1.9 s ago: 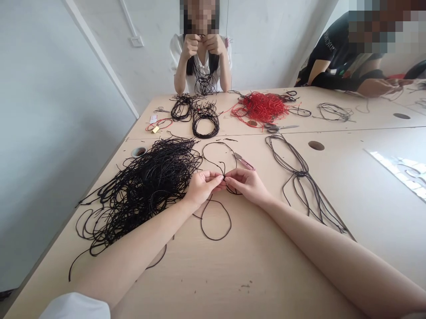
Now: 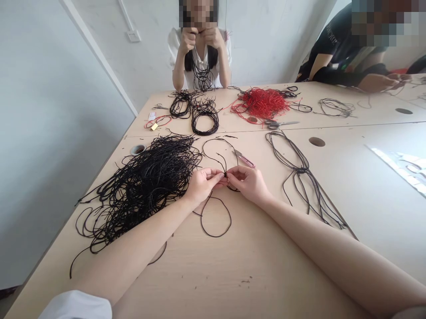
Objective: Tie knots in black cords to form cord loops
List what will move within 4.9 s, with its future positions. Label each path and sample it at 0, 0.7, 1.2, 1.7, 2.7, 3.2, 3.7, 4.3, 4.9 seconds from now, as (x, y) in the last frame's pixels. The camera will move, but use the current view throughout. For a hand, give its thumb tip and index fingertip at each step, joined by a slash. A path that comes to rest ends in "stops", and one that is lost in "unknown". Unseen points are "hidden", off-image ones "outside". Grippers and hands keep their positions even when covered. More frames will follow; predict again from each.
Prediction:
left hand: (226, 174)/(225, 175) (226, 176)/(224, 176) (224, 176)/(223, 176) (227, 177)/(225, 174) (224, 175)/(225, 174) (222, 180)/(223, 180) (221, 178)/(225, 178) (224, 170)/(226, 173) (220, 170)/(224, 162)

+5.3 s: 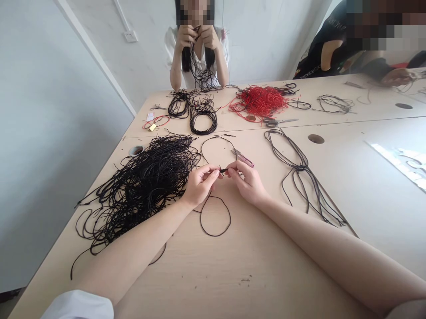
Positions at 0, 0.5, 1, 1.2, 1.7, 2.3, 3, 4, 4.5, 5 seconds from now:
left hand: (220, 171)/(223, 173) (221, 172)/(225, 173) (220, 171)/(222, 175) (222, 174)/(223, 178) (224, 174)/(224, 174) (225, 178)/(226, 175) (224, 179)/(228, 176) (227, 175)/(226, 175) (225, 179)/(224, 176) (225, 179)/(226, 177)
right hand: (232, 170)/(228, 174) (229, 172)/(225, 175) (229, 174)/(225, 177) (228, 175)/(227, 177) (227, 173)/(228, 177) (228, 176)/(226, 176) (229, 178)/(227, 179) (232, 172)/(229, 171) (227, 177)/(227, 175) (228, 179)/(228, 176)

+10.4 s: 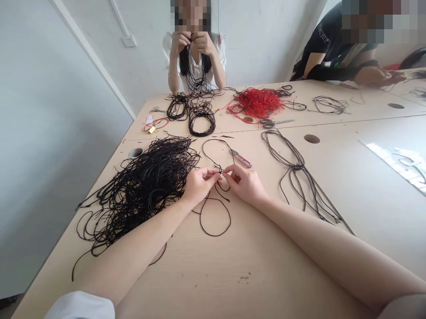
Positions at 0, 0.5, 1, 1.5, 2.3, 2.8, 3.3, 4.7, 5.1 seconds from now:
right hand: (228, 176)/(226, 175) (226, 181)/(225, 179) (226, 179)/(227, 178) (226, 179)/(223, 178) (227, 175)/(225, 175) (228, 177)/(225, 176) (227, 179)/(225, 177) (226, 178)/(223, 176) (232, 187)/(229, 188)

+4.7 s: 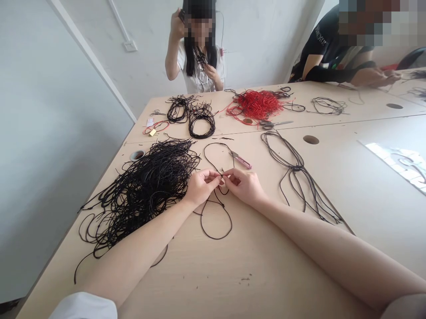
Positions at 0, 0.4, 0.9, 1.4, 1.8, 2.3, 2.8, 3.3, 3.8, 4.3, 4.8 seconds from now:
right hand: (227, 179)/(223, 178) (232, 188)/(229, 190) (228, 176)/(227, 176) (223, 185)/(221, 184) (228, 178)/(226, 177) (227, 180)/(226, 178) (227, 179)/(226, 176) (230, 176)/(229, 176) (229, 179)/(225, 176) (228, 180)/(226, 178) (225, 179)/(225, 181)

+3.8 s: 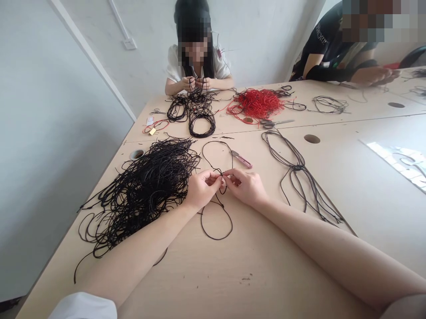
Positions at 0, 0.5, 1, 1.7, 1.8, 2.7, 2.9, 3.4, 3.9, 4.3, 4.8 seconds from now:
short black cord scrap: hidden hidden hidden hidden hidden hidden hidden (226, 182) (246, 148) (240, 121) (233, 127)
right hand: (229, 178)/(225, 175) (228, 179)/(226, 177) (226, 179)/(226, 180) (227, 182)/(227, 181) (227, 181)/(227, 181) (230, 183)/(231, 183) (234, 179)/(233, 180) (230, 185)/(229, 184) (248, 143)/(252, 142) (244, 130)/(243, 130) (241, 136)/(237, 136)

